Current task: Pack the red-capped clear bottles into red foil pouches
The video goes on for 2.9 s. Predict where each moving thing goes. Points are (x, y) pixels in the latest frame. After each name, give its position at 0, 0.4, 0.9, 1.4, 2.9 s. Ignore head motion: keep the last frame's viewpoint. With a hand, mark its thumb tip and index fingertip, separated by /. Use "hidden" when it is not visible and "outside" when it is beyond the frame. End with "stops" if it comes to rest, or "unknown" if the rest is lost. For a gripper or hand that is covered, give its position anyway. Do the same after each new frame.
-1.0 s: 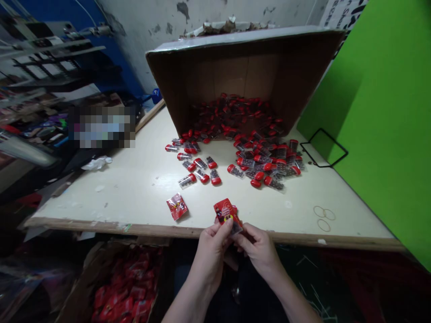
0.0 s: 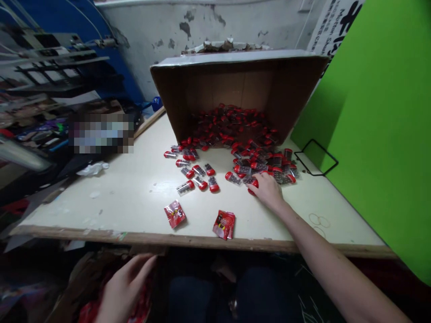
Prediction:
red foil pouch: (224, 224) (225, 225) (228, 224) (224, 222) (225, 210)
red-capped clear bottle: (255, 183) (250, 207) (245, 203) (234, 216) (242, 228)
left hand: (171, 250)/(171, 249) (223, 221)/(217, 224) (225, 220)/(225, 231) (217, 219)/(222, 220) (226, 205)/(227, 207)
right hand: (251, 184)/(252, 179) (256, 205)/(246, 196) (240, 204)/(249, 196) (231, 220)/(232, 218) (236, 233)/(239, 228)

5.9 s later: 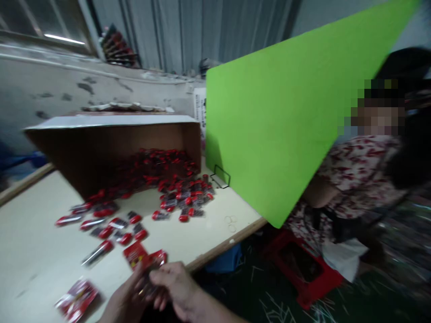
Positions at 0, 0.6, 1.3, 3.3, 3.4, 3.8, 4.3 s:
red-capped clear bottle: (139, 231) (139, 231) (139, 231) (139, 231) (139, 231) (139, 231) (145, 225)
left hand: (154, 265)/(162, 268) (144, 266)/(157, 272) (149, 264)/(156, 270) unknown
right hand: (149, 267)/(150, 286) (153, 273)/(154, 287) (150, 268)/(154, 281) (169, 195)/(172, 191) (162, 200)/(165, 196) (156, 217)/(150, 219) (150, 228)/(144, 228)

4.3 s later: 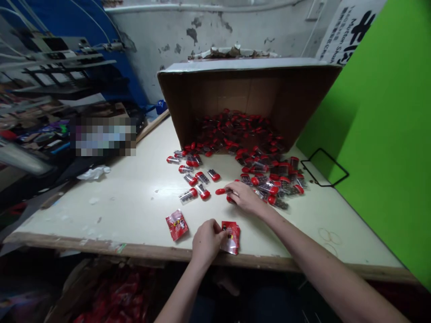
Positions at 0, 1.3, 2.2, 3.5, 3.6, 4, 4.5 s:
red foil pouch: (230, 237) (219, 233) (224, 234) (234, 242) (235, 244) (225, 246) hidden
red-capped clear bottle: (225, 190) (243, 260) (243, 256) (244, 258) (244, 258) hidden hidden
left hand: (226, 230)/(219, 234) (222, 227)/(219, 235) (237, 241)/(238, 242) (241, 249)/(249, 257) (242, 252)/(250, 259) (232, 264)/(237, 262) (156, 300)/(152, 299)
right hand: (228, 195)/(223, 193) (241, 273)/(240, 267) (240, 268)/(237, 263) (243, 274)/(245, 242) (242, 272)/(245, 241) (242, 263)/(243, 238) (253, 204)/(251, 192)

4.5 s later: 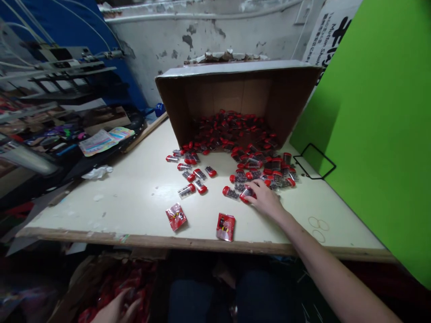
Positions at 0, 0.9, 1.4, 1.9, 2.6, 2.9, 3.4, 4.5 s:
red foil pouch: (226, 227) (223, 225) (212, 219) (224, 223) (225, 220) stops
red-capped clear bottle: (246, 194) (233, 216) (247, 222) (240, 230) (246, 232) (248, 233) (245, 235) (241, 235)
left hand: (159, 280)/(156, 280) (219, 220)/(221, 228) (212, 214)/(213, 222) (228, 221)/(227, 220) (224, 219)/(225, 218) (224, 219)/(225, 218) (229, 220)/(232, 219) (237, 226)/(241, 231)
right hand: (247, 195)/(246, 185) (233, 217)/(237, 218) (249, 223)/(250, 223) (242, 235)/(245, 233) (247, 237)/(250, 236) (249, 238)/(253, 236) (245, 239)/(248, 238) (241, 241)/(243, 242)

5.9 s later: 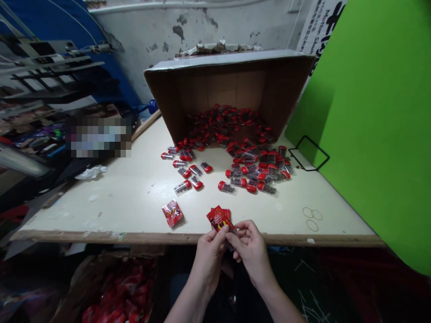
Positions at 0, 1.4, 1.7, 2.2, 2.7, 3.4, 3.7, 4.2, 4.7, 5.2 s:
red foil pouch: hidden (221, 222) (221, 221) (214, 219) (211, 217) (216, 213) (216, 213) (221, 214) (220, 214) (219, 217)
red-capped clear bottle: (226, 188) (226, 187) (236, 191) (226, 209) (233, 224) (228, 227) stops
left hand: (228, 225)/(233, 232) (134, 292)/(130, 295) (218, 220)/(211, 225) (211, 216)/(211, 225) (211, 207)/(208, 217) (219, 211)/(223, 214) (224, 215)/(228, 219) (227, 217)/(232, 233) (228, 221)/(232, 225) (227, 224)/(233, 235)
right hand: (228, 233)/(236, 230) (226, 192)/(227, 185) (235, 194)/(235, 193) (224, 214)/(226, 220) (231, 231)/(231, 235) (228, 233)/(226, 239) (230, 231)/(227, 235) (233, 231)/(230, 241) (230, 234)/(230, 240) (228, 233)/(228, 241)

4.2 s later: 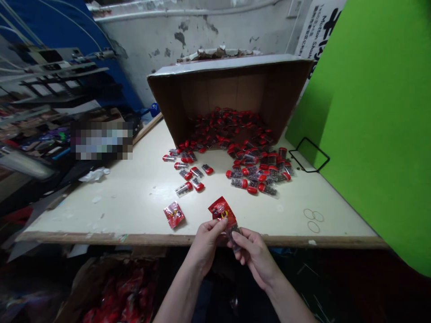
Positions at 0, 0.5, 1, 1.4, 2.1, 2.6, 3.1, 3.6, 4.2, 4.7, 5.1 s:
red foil pouch: (222, 214) (221, 215) (220, 218) (217, 219) (225, 227) (184, 242) hidden hidden hidden hidden hidden
red foil pouch: hidden hidden hidden hidden hidden (220, 220) (220, 220) (221, 219) (218, 215) stops
red-capped clear bottle: (240, 183) (240, 183) (240, 183) (240, 183) (240, 183) (240, 183) (235, 182) (245, 201) (252, 210) (238, 230) (235, 234)
left hand: (228, 218)/(233, 233) (229, 221)/(233, 226) (228, 224)/(234, 236) (225, 223)/(231, 233) (231, 231)/(238, 243) (191, 247)/(197, 249) (161, 263)/(157, 268) (219, 217)/(215, 225) (220, 210)/(219, 214) (222, 205)/(221, 210) (220, 207)/(220, 209)
right hand: (234, 232)/(231, 241) (231, 234)/(231, 241) (229, 233)/(229, 242) (227, 232)/(229, 236) (232, 243)/(232, 221) (235, 223)/(233, 210) (228, 183)/(230, 179) (243, 205)/(239, 200) (251, 211)/(249, 202) (235, 233)/(235, 222) (232, 238)/(232, 228)

